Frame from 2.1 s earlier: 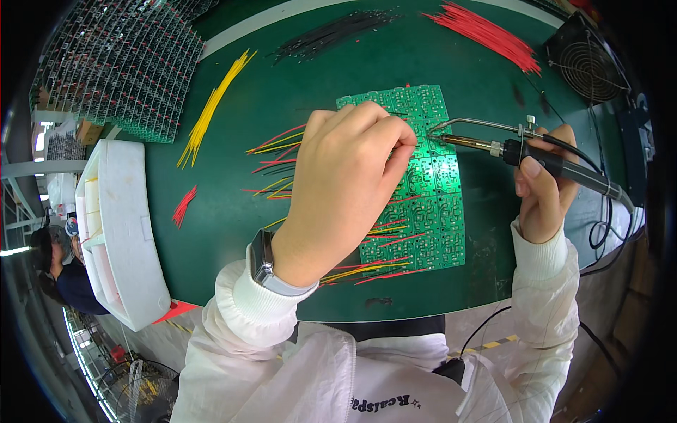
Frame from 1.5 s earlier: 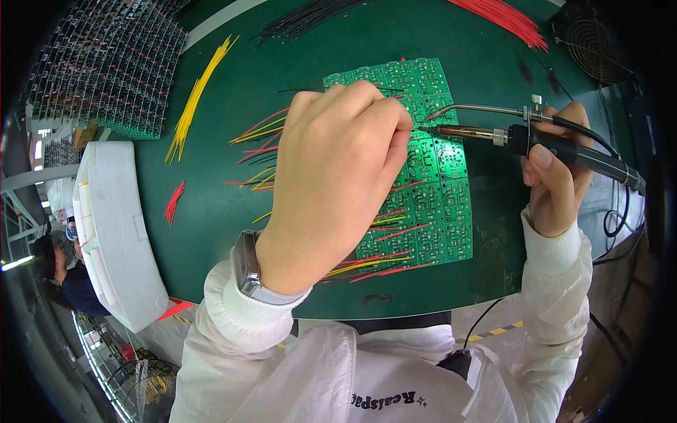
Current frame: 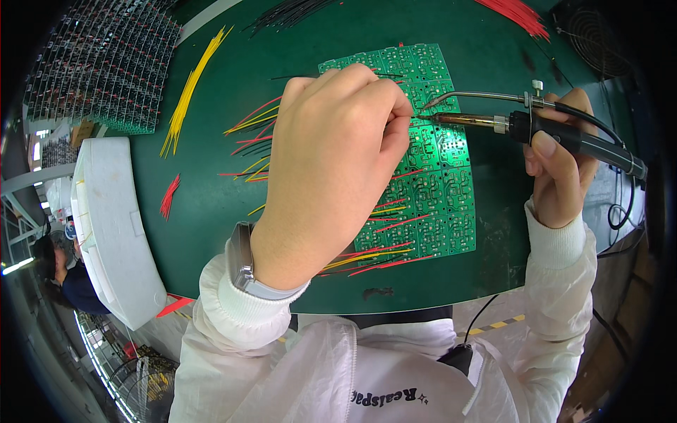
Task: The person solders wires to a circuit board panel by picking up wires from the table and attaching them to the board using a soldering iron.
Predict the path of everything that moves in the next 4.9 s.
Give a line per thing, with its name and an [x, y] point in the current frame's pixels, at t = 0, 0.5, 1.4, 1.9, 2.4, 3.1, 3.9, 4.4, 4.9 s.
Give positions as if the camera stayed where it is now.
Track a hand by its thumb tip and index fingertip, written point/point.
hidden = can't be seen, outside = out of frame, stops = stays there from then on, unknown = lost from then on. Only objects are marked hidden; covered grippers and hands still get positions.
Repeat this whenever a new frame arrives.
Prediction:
soldering iron with solder feeder: [534, 128] [533, 127] [531, 125] [567, 112] [567, 106] [564, 109] [557, 111] [556, 113] [553, 161]
thin black wire: [413, 116] [413, 115] [415, 115] [369, 118] [324, 124] stops
thin black wire: hidden hidden hidden hidden hidden hidden outside [322, 50] [415, 154]
right hand: [538, 136]/[540, 114] [538, 134]/[543, 115] [535, 133]/[538, 111] [572, 117]/[567, 105] [574, 107]/[574, 107] [569, 107]/[571, 108] [562, 108]/[564, 110] [561, 112]/[564, 111] [558, 165]/[565, 156]

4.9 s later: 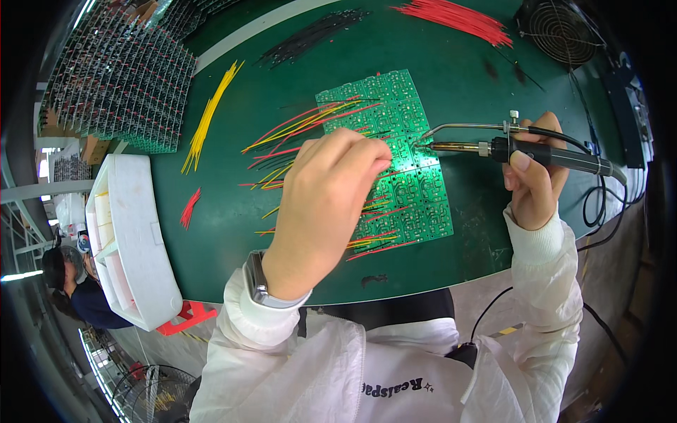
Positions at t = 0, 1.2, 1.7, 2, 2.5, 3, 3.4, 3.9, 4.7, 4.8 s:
soldering iron with solder feeder: [513, 150] [499, 160] [497, 159] [497, 160] [497, 163] [498, 161] [506, 158] [532, 144] stops
thin black wire: [395, 159] [404, 164] [404, 164] [404, 164] [404, 164] [404, 164] [404, 163] [393, 160] [375, 154] [375, 154]
left hand: [378, 168]/[379, 155] [388, 173]/[393, 164] unknown
right hand: [516, 153]/[525, 145] [499, 167]/[505, 147] [500, 163]/[510, 144] [497, 170]/[503, 147] [498, 171]/[512, 151] [496, 172]/[506, 154] [508, 168]/[512, 147] [541, 144]/[528, 132] [543, 145]/[543, 133] [543, 145]/[546, 137]

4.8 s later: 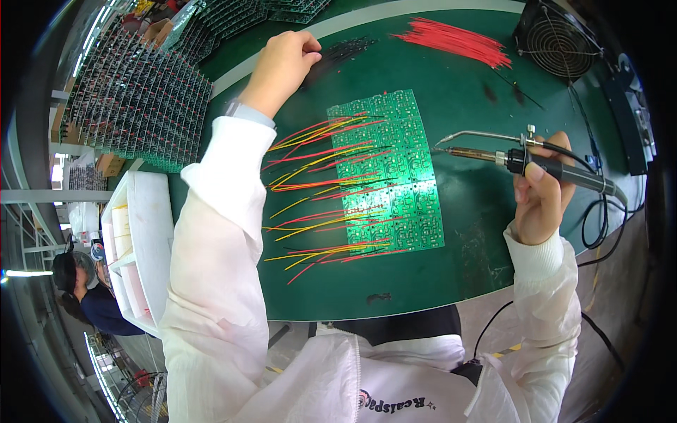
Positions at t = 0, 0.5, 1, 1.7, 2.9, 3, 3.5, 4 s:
soldering iron with solder feeder: [526, 163] [524, 165] [524, 166] [516, 211] [499, 213] stops
thin black wire: hidden hidden [308, 52] [401, 206] [409, 210] stops
left hand: [315, 54]/[312, 46] [314, 56]/[308, 52] [312, 46]/[305, 43] [384, 213]/[388, 206] [389, 219]/[396, 212] unknown
right hand: [534, 166]/[538, 156] [531, 167]/[537, 158] [531, 169]/[534, 157] [519, 221]/[532, 201] [497, 224]/[513, 203] [497, 223]/[513, 202] [496, 223]/[512, 203] [499, 223]/[520, 198]

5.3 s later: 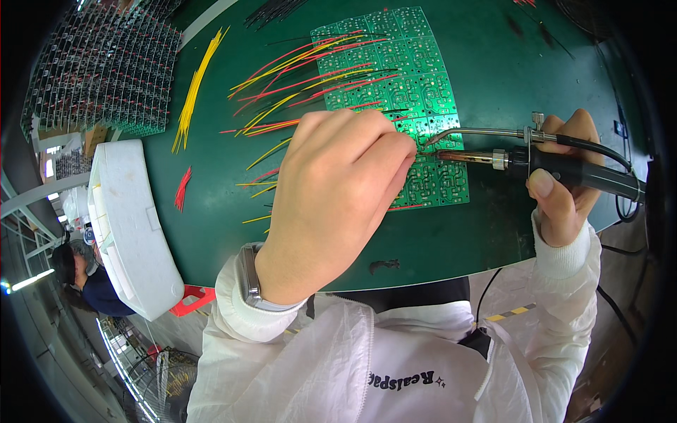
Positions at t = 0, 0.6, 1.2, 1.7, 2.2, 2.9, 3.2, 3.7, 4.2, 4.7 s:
soldering iron with solder feeder: [532, 163] [555, 156] [570, 147] [565, 147] [563, 146] [566, 172] [554, 203] [552, 205] [539, 206] [536, 205]
thin black wire: [420, 152] [417, 151] [350, 163] stops
thin black wire: hidden hidden hidden hidden outside [413, 177] [423, 184] [419, 199] [422, 193] [422, 193]
left hand: [391, 162]/[400, 154] [390, 163]/[399, 152] outside outside outside [380, 194]/[388, 183] [393, 200]/[401, 192] stops
right hand: [531, 178]/[553, 155] [564, 172]/[565, 146] [581, 153]/[581, 145] [571, 153]/[579, 140] [567, 149]/[577, 137] [576, 184]/[580, 164] [560, 219]/[571, 190] [555, 223]/[570, 191] [536, 227]/[554, 190] [533, 228]/[554, 189]

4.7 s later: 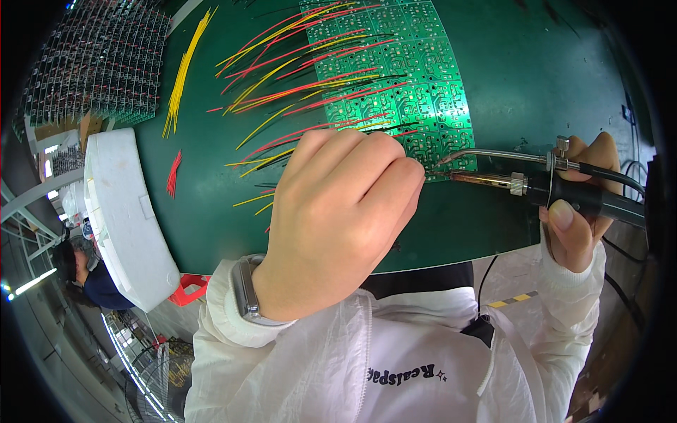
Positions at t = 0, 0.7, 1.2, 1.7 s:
soldering iron with solder feeder: [552, 189] [548, 190] [550, 188] [597, 173]
right hand: [549, 215]/[570, 174] [544, 215]/[570, 175] [548, 211]/[571, 178] [604, 194]/[606, 166]

